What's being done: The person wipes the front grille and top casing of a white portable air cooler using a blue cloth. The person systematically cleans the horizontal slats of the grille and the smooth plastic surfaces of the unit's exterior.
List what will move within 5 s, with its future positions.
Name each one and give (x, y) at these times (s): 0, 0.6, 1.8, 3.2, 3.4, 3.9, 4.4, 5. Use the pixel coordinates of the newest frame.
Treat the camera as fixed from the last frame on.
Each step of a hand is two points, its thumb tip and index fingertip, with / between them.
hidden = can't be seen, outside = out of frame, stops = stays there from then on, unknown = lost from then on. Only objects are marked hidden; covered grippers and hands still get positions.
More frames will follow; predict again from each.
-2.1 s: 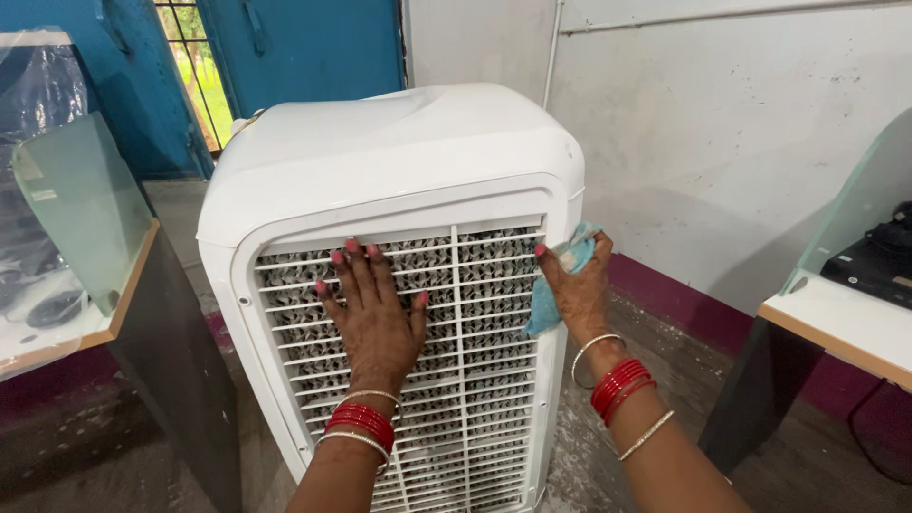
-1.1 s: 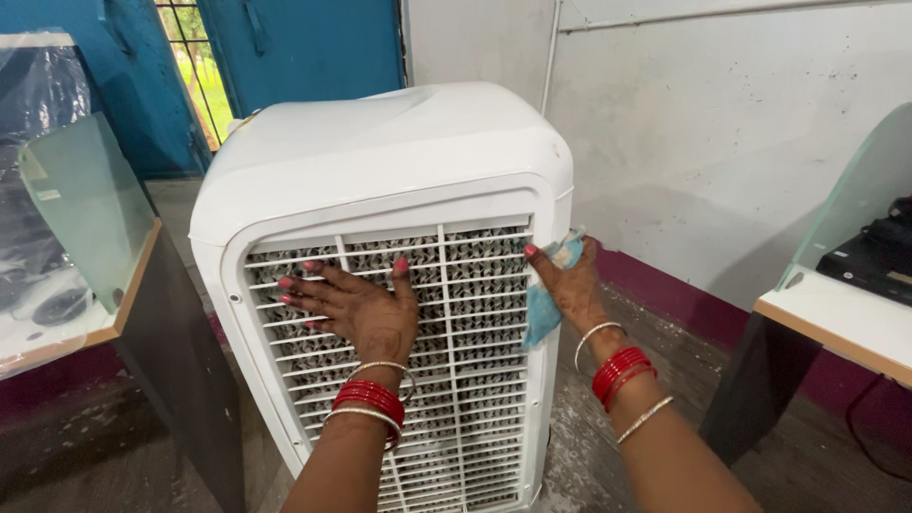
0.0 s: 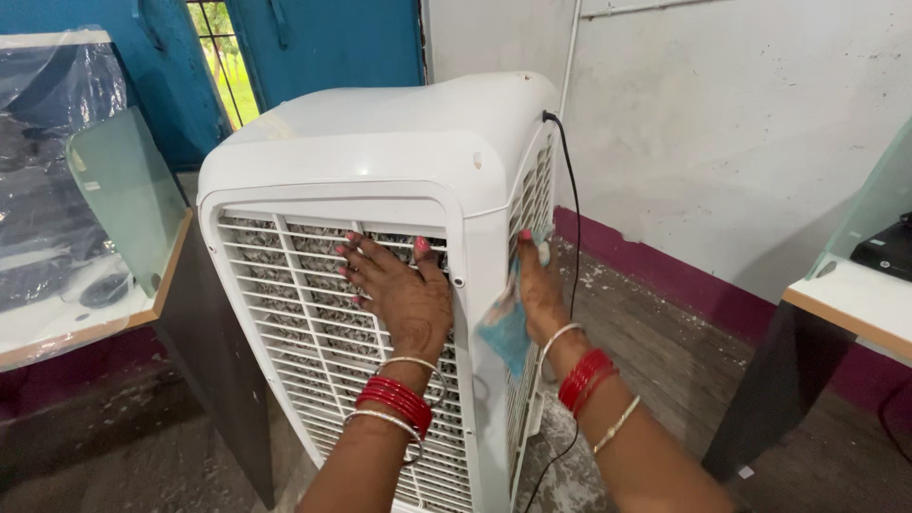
white portable air cooler: (399, 285) (404, 274) (409, 276) (422, 279) (436, 275) (450, 267) stops
blue cleaning cloth: (509, 316) (526, 298) (480, 301) (462, 297) (455, 301) (411, 296) (371, 289) (371, 296)
left hand: (422, 243)/(349, 239) (422, 244)/(350, 244) (342, 264)/(297, 239) (348, 263)/(329, 264) (334, 265)/(334, 269) (268, 249)/(284, 264) (236, 254)/(231, 259) (299, 257)/(234, 241)
right hand: (522, 232)/(550, 240) (523, 200)/(515, 210) (478, 230)/(509, 232) (461, 229)/(488, 229) (453, 237)/(478, 233) (400, 257)/(432, 239) (358, 296)/(401, 257) (370, 293)/(397, 248)

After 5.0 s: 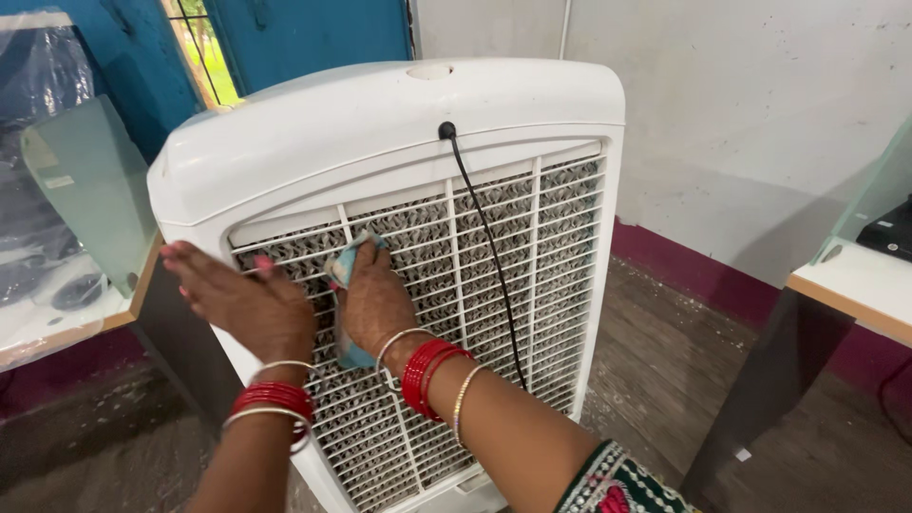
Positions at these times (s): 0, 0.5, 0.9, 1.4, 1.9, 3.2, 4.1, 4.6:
white portable air cooler: (406, 271) (381, 264) stops
blue cleaning cloth: (346, 292) (393, 254) (397, 210) (402, 236) (420, 273) (421, 251) (438, 287) (413, 252)
black power cord: (499, 271) (499, 271) (499, 271) (435, 314) (457, 329) (402, 203) (395, 204) (395, 189)
left hand: (257, 253)/(183, 238) (343, 273)/(309, 222) (346, 262)/(316, 222) (372, 206)/(349, 150) (383, 210)/(382, 186) (408, 211)/(403, 225) (381, 203)/(394, 230) (381, 194)/(372, 202)
right hand: (345, 289)/(373, 239) (387, 276)/(398, 229) (391, 226)/(416, 180) (425, 122)/(448, 143) (429, 182)/(426, 187) (397, 171)/(410, 168) (414, 229)/(415, 200) (405, 239)/(421, 175)

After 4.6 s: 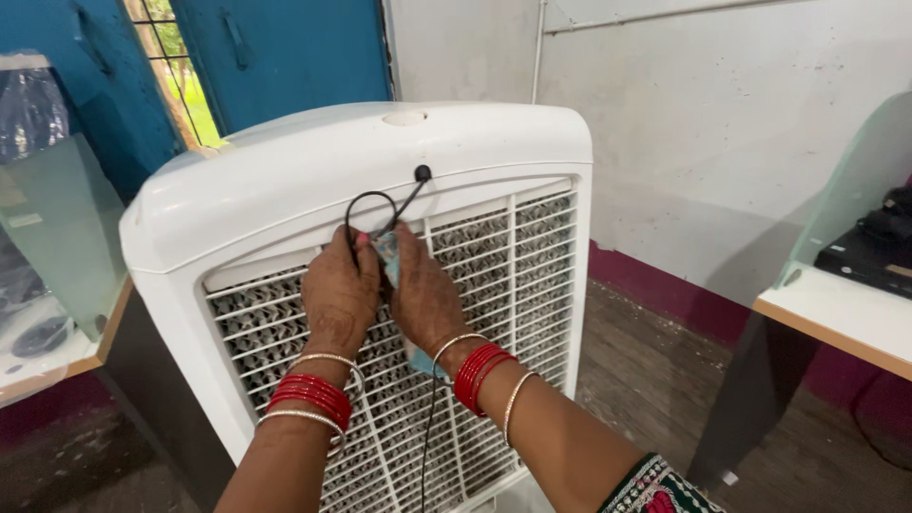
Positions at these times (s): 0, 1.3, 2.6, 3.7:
blue cleaning cloth: (399, 292) (411, 301) (478, 306) (355, 368)
black power cord: (382, 235) (373, 228) (398, 264) (422, 286)
left hand: (368, 239)/(359, 246) (358, 238)/(346, 232) (395, 291)/(366, 257) (260, 330)/(249, 276)
right hand: (391, 280)/(406, 220) (411, 258)/(403, 176) (474, 298)/(478, 233) (302, 333)/(316, 294)

